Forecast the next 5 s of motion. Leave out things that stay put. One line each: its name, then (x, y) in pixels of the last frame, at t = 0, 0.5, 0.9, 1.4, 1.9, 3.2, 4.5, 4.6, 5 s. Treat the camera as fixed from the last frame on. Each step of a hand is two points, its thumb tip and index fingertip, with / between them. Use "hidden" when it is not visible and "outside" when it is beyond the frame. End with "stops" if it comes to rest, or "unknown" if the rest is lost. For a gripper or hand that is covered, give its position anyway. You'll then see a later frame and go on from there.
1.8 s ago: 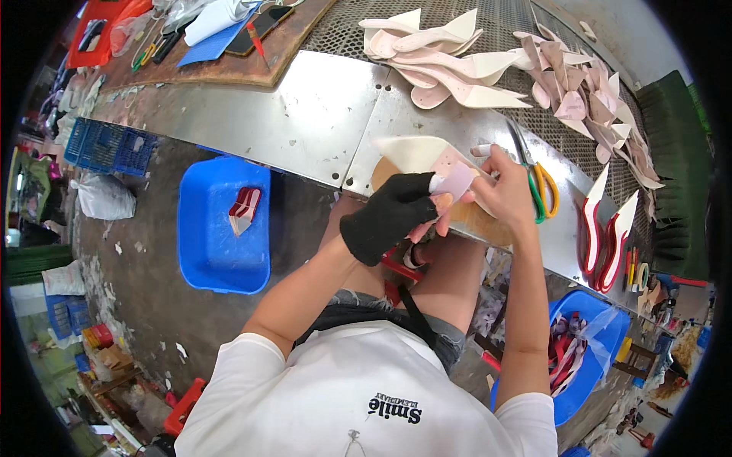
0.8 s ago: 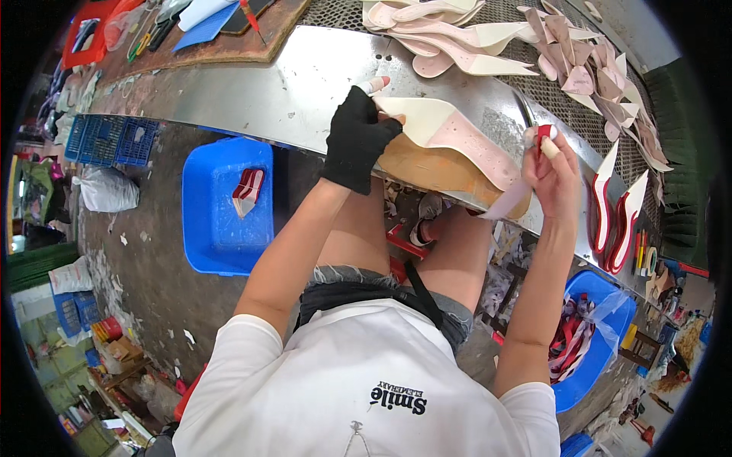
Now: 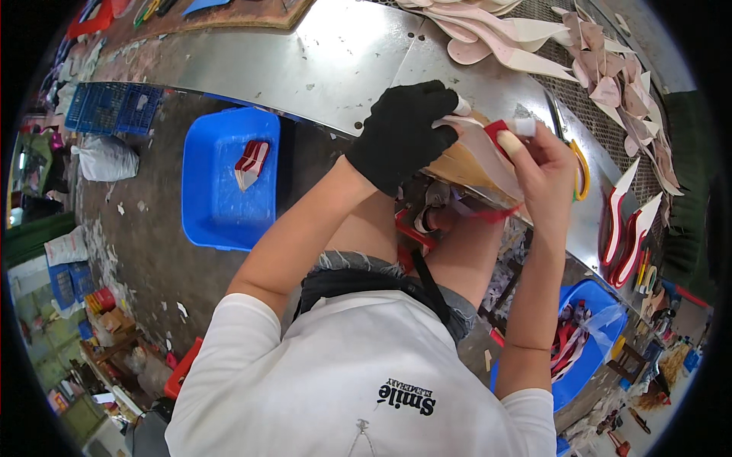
pointed pink and cream insole: (475, 143) (474, 148) (493, 153) (487, 151) (516, 176) (508, 199) (496, 182) stops
red edging strip: (503, 208) (491, 195) (507, 198) (508, 162) (516, 177) (538, 136) (497, 115) (493, 114) (477, 103)
left hand: (456, 132)/(459, 107) (464, 128)/(466, 104) (464, 127)/(477, 113) (467, 124)/(484, 110) (491, 158)/(500, 143) (504, 158)/(499, 155) (497, 159)/(502, 157) (492, 157)/(493, 159) (488, 145)/(485, 149)
right hand: (505, 140)/(505, 132) (494, 128)/(501, 121) (501, 133)/(501, 130) (498, 159)/(509, 155) (524, 197)/(530, 183) (555, 214)/(549, 209) (508, 200)/(510, 173) (522, 216)/(522, 189) (518, 208)/(516, 198)

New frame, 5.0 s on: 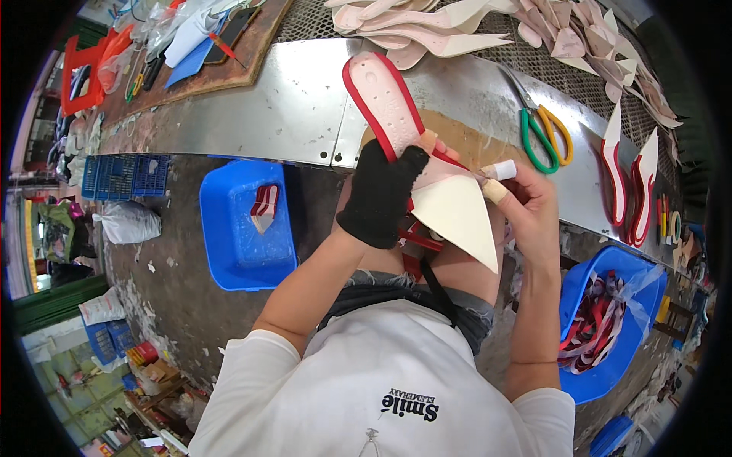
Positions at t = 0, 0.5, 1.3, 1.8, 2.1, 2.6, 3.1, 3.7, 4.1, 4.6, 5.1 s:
pointed pink and cream insole: (428, 171) (412, 198) (404, 206) (431, 175) (446, 174) (468, 198) (461, 198) (462, 205) (456, 161) (455, 173) (461, 176)
red edging strip: (412, 103) (382, 138) (359, 152) (403, 108) (451, 103) (507, 148) (505, 163) (495, 140) (478, 111) (488, 145) (485, 133)
green and yellow handled scissors: (534, 114) (530, 114) (463, 251) (516, 145) stops
left hand: (429, 139)/(435, 143) (396, 165)/(414, 168) (391, 177)/(399, 175) (455, 183)/(442, 154) (455, 156)/(445, 137) (472, 193)/(470, 173) (472, 202)/(464, 186) (482, 219)/(488, 228) (458, 170)/(443, 118) (447, 200)/(436, 138) (439, 213)/(434, 200)
right hand: (485, 190)/(482, 181) (548, 139)/(558, 126) (448, 279)/(471, 266) (483, 181)/(475, 203) (472, 188)/(482, 198) (503, 105)/(499, 130) (496, 122)/(497, 130) (509, 108)/(478, 108) (478, 141)/(480, 142) (485, 119)/(484, 126) (490, 124)/(518, 87)

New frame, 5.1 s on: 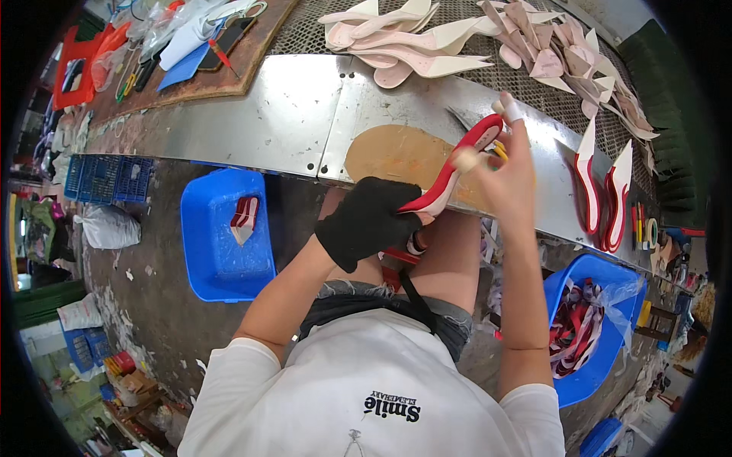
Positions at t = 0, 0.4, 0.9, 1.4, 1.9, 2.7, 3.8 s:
pointed pink and cream insole: (440, 189) (441, 189) (444, 193) (489, 122) (627, 187) (617, 194) (617, 194)
red edging strip: (463, 149) (463, 137) (465, 140) (517, 135) (622, 201) (623, 217) (623, 217)
left hand: (419, 223)/(414, 211) (423, 228)/(420, 205) (414, 232)/(414, 212) (398, 145)/(458, 185) (419, 175)/(424, 164) (398, 161)/(403, 152) (401, 137)/(403, 135)
right hand: (468, 140)/(496, 106) (450, 137)/(491, 90) (493, 122)/(484, 115) (510, 167)/(520, 153) (614, 203)/(628, 204) (622, 237)/(640, 237) (616, 347)/(617, 347)

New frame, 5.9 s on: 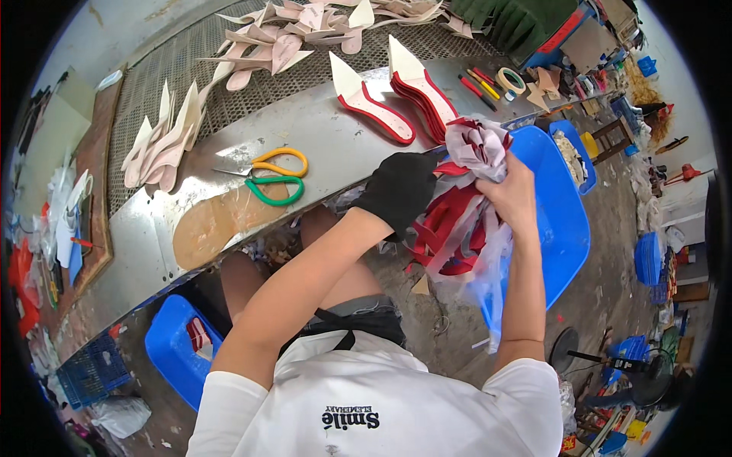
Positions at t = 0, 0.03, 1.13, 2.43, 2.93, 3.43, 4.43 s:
bundle of red strips: (463, 211) (463, 211) (498, 227) stops
red edging strip: (451, 169) (452, 170) (227, 230) (242, 305) (217, 319) (287, 316) (288, 308)
left hand: (437, 177)/(433, 162) (434, 176)/(430, 162) (224, 251)/(222, 229) (222, 259)/(225, 240) (106, 344)/(99, 325) (212, 333)/(203, 315) (268, 330)/(266, 314)
right hand: (485, 181)/(494, 158) (492, 179)/(503, 159) (417, 170)/(413, 139) (222, 248)/(221, 240) (540, 130)/(532, 118) (377, 274)/(370, 259) (347, 276)/(342, 234)

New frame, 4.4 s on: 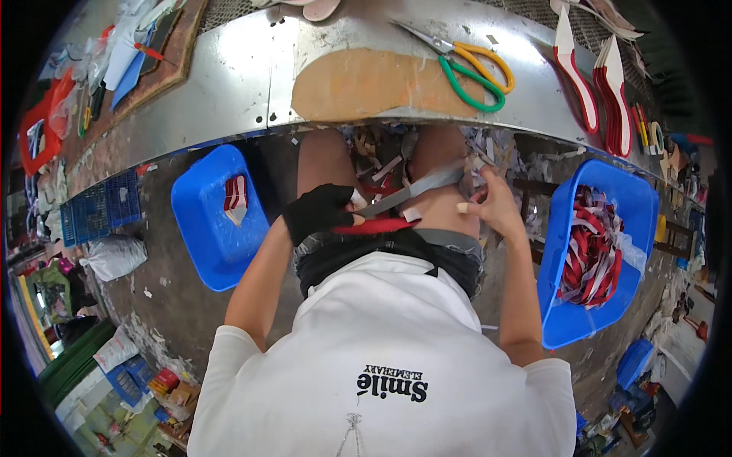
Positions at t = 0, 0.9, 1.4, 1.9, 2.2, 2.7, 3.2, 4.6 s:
bundle of red strips: (592, 248) (592, 248) (576, 241) (584, 245) (637, 255) (629, 226) (617, 234) (586, 254)
red edging strip: (389, 211) hidden hidden hidden hidden hidden hidden (69, 127)
red edging strip: hidden hidden hidden hidden hidden hidden (622, 213) (407, 154)
left hand: (360, 228)/(363, 208) (114, 80)/(111, 74) (102, 106)/(102, 101) (177, 28)/(188, 15) (602, 171)/(620, 155) (639, 229)/(634, 200) (615, 217)/(608, 214) (432, 118)/(433, 125)
right hand: (463, 209)/(476, 165) (536, 238)/(540, 228) (615, 233)/(624, 239) (624, 260)/(622, 263) (677, 290)/(677, 271) (644, 229)/(638, 212) (637, 236)/(647, 222) (605, 190)/(603, 178)

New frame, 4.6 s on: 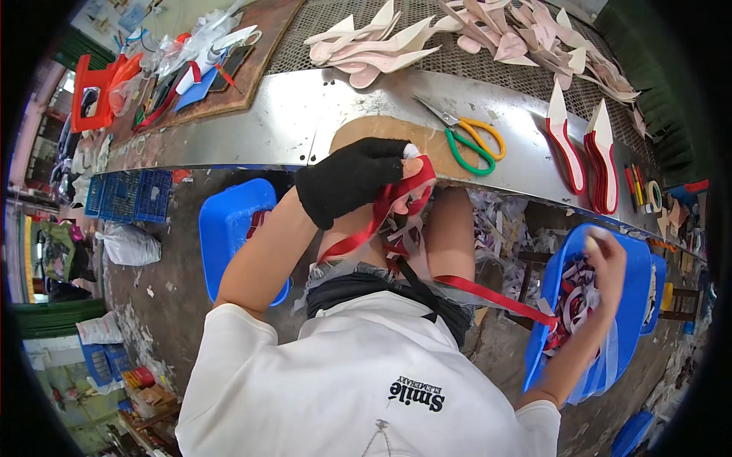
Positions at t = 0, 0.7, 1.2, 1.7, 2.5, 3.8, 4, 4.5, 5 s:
red edging strip: (403, 192) (344, 165) (354, 173) (381, 167) (320, 242) (116, 127) (265, 102) (355, 142) (414, 163)
left hand: (421, 167)/(424, 174) (331, 166)/(334, 153) (350, 159)/(354, 163) (375, 154)/(380, 154) (124, 171)/(130, 164) (73, 189)/(88, 136) (167, 126)/(194, 87) (309, 148)/(347, 120) (374, 138)/(379, 165)
right hand: (590, 246)/(591, 236) (417, 206)/(412, 208) (399, 190)/(403, 162) (391, 188)/(388, 180) (639, 274)/(643, 272) (590, 250)/(595, 248) (493, 261)/(507, 236) (584, 262)/(589, 261) (517, 176)/(499, 151)

